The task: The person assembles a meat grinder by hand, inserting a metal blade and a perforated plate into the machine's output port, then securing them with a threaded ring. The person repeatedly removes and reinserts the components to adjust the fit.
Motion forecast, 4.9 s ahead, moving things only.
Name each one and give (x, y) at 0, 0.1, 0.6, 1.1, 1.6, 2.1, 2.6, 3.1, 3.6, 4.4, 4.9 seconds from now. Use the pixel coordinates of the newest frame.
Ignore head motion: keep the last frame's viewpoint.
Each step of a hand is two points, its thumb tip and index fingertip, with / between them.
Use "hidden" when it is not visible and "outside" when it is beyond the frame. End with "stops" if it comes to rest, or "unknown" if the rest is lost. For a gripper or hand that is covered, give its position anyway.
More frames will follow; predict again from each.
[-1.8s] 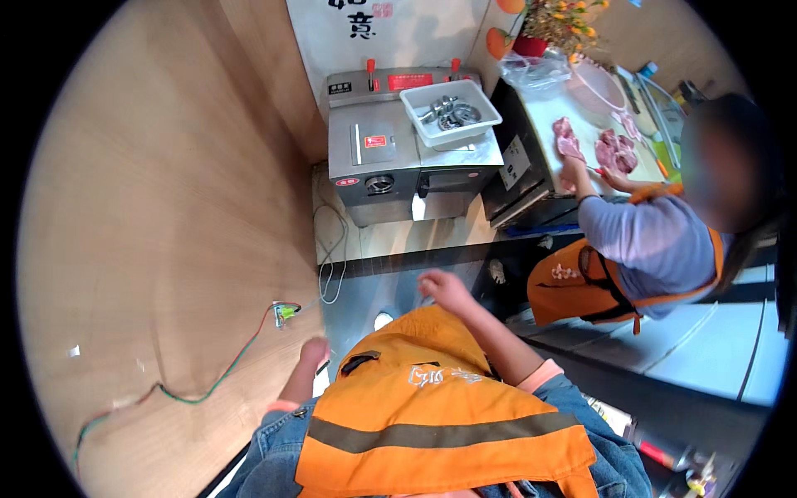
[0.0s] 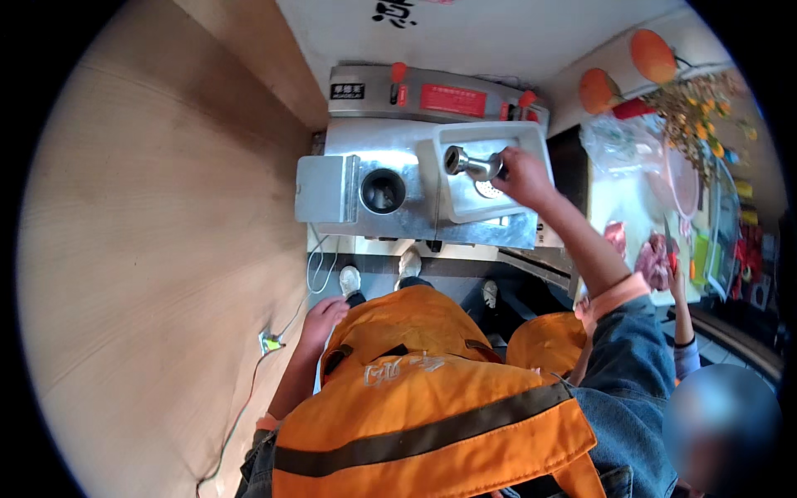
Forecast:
steel spiral auger: (477, 166) (459, 209) (373, 286) (386, 289) (387, 262) (382, 202) stops
left hand: (340, 302)/(346, 299) (374, 277)/(379, 261) (372, 249)/(377, 263) (384, 263)/(390, 274) (376, 250)/(386, 252) (334, 331)/(323, 305) (338, 330)/(329, 308) (336, 329)/(329, 307) (337, 328)/(329, 307) stops
right hand: (495, 181)/(500, 166) (458, 233)/(464, 211) (429, 325)/(428, 311) (389, 324)/(381, 331) (382, 289)/(378, 295) (376, 262)/(373, 266) (376, 255)/(373, 257) (374, 255)/(372, 248) (372, 260)/(369, 252) (367, 260)/(367, 254) (368, 246)/(364, 245)

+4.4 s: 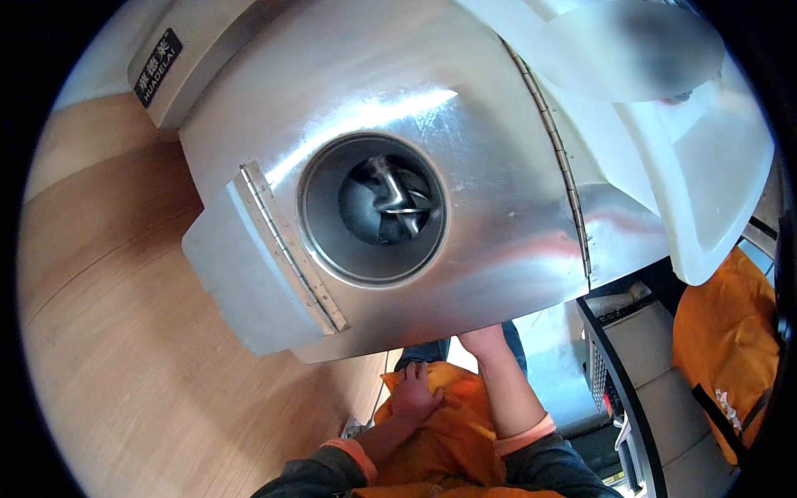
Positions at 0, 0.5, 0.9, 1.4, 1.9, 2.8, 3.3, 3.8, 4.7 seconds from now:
cross-shaped metal blade: (674, 18) (674, 18) (674, 18) (624, 15) (643, 241) (444, 284) (458, 317) (447, 287) hidden
left hand: (440, 388)/(425, 366) (440, 380)/(422, 355) (431, 384)/(415, 359) (404, 396)/(402, 391) (439, 381)/(445, 360) (435, 286)/(437, 271) (438, 303)/(448, 303) (423, 287)/(435, 290) (428, 266)/(436, 259)
right hand: (440, 308)/(438, 294) (428, 297)/(421, 293) (672, 336)/(647, 326) (656, 33)/(652, 22) (644, 269)/(645, 217) (451, 296)/(460, 271) (477, 316)/(472, 309) (461, 282)/(455, 283) (508, 352)/(504, 337)

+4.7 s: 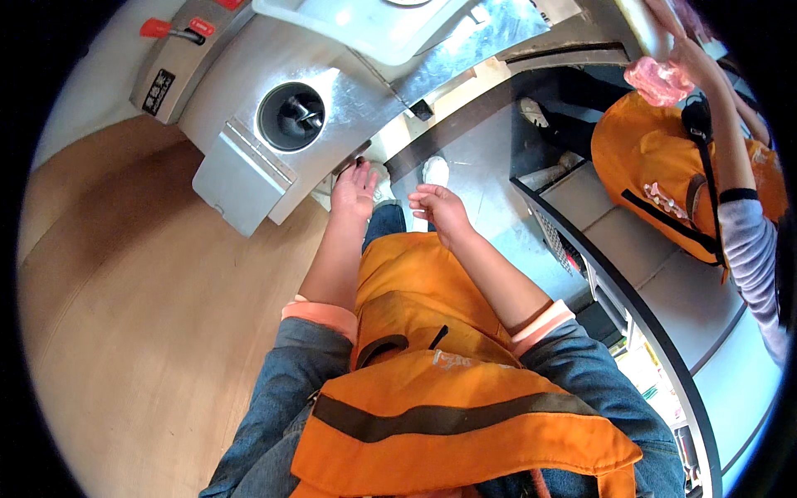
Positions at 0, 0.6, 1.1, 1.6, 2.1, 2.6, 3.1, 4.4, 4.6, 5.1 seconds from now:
round perforated steel plate: outside outside (382, 9) outside (401, 240) (377, 183) (353, 170) stops
left hand: (350, 162)/(356, 158) (360, 192)/(364, 190) (354, 236)/(362, 232) (371, 212)/(380, 207) (384, 208)/(393, 193) (371, 195)/(369, 181) (347, 178)/(343, 170) (341, 172)/(342, 162) (342, 170)/(348, 159) (353, 170)/(350, 159)
right hand: (422, 195)/(417, 189) outside outside (376, 6)/outside (414, 247)/(393, 202) (392, 181)/(391, 168) (367, 167)/(366, 155) (357, 162)/(368, 150) (355, 164)/(367, 152) (372, 180)/(384, 154)

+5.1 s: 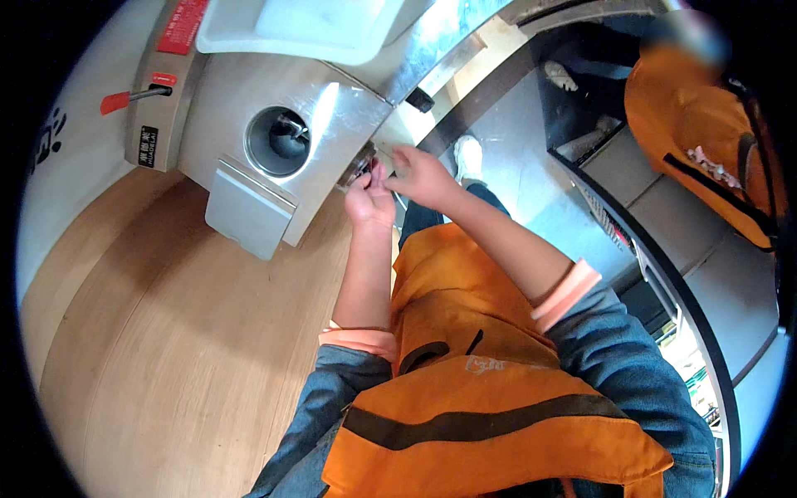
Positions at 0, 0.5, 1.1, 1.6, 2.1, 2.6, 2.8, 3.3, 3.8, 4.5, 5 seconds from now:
round perforated steel plate: (367, 169) (373, 164) (372, 169) (372, 168) (369, 165) (367, 167) (369, 168) (377, 166) (379, 173) (382, 224) (347, 255)
left hand: (367, 173)/(364, 161) (368, 170)/(364, 160) (366, 176)/(369, 166) (369, 174)/(369, 161) (366, 177)/(372, 164) (365, 179)/(369, 161) (368, 185)/(373, 162) (377, 174)/(374, 154) (375, 181)/(373, 172) (386, 229)/(380, 215) (357, 256)/(344, 242)
right hand: (385, 183)/(395, 151) (393, 183)/(398, 170) (364, 175)/(364, 158) (366, 175)/(375, 153) (362, 175)/(377, 168) (362, 181)/(376, 168) (369, 182)/(381, 164) (394, 177)/(396, 151) (378, 178)/(387, 149) (379, 170)/(380, 170) (370, 172)/(375, 180)

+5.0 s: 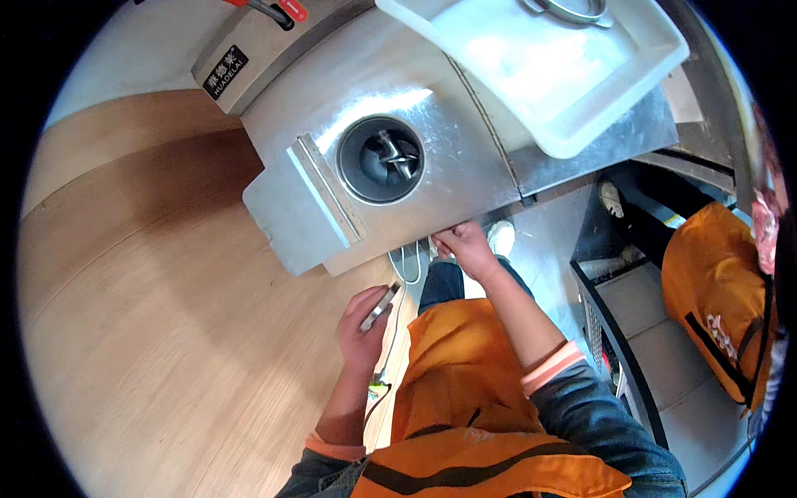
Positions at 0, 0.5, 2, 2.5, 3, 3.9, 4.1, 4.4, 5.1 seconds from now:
round perforated steel plate: (380, 306) (313, 271) (326, 237) (323, 228) (333, 232) (338, 237) (339, 237) (338, 233) (335, 231)
left hand: (388, 310)/(384, 292) (319, 263)/(304, 244) (338, 230)/(324, 226) (332, 226)/(318, 221) (340, 231)/(327, 224) (343, 237)/(329, 231) (343, 239)/(330, 232) (343, 237)/(330, 229) (337, 233)/(327, 227)
right hand: (434, 231)/(435, 241) (439, 234)/(435, 238) (437, 215)/(432, 216) (444, 210)/(434, 217) (444, 210)/(431, 216) (436, 213)/(441, 224) (435, 217)/(447, 219) (439, 220)/(451, 221) (443, 207)/(434, 220)

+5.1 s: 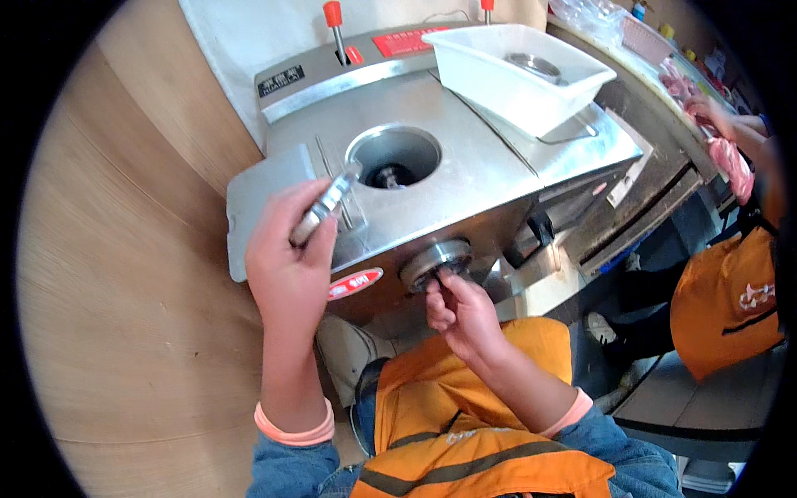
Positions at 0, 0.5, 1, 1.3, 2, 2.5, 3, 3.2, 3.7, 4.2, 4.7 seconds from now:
round perforated steel plate: (325, 204) (351, 324) (439, 289) (444, 282) (440, 274) (436, 273) (436, 272) (437, 272) (440, 271) stops
threaded steel locking ring: (534, 66) (534, 66) (534, 66) (534, 66) (534, 66) (534, 66) (534, 66) (534, 66) (534, 66) (525, 72) outside
left hand: (325, 215)/(320, 187) (369, 335)/(362, 294) (418, 306)/(411, 287) (425, 304)/(413, 286) (415, 289)/(405, 281) (413, 288)/(402, 287) (415, 292)/(407, 292) (418, 292)/(408, 293) (419, 284)/(402, 299) (426, 284)/(410, 295) (429, 281)/(412, 290)
right hand: (445, 270)/(434, 287) (460, 283)/(442, 300) (457, 297)/(457, 283) (460, 286)/(470, 271) (459, 274)/(476, 269) (456, 267)/(470, 264) (460, 270)/(471, 268) (459, 272)/(470, 270) (477, 266)/(493, 267) (534, 85)/(533, 76) outside

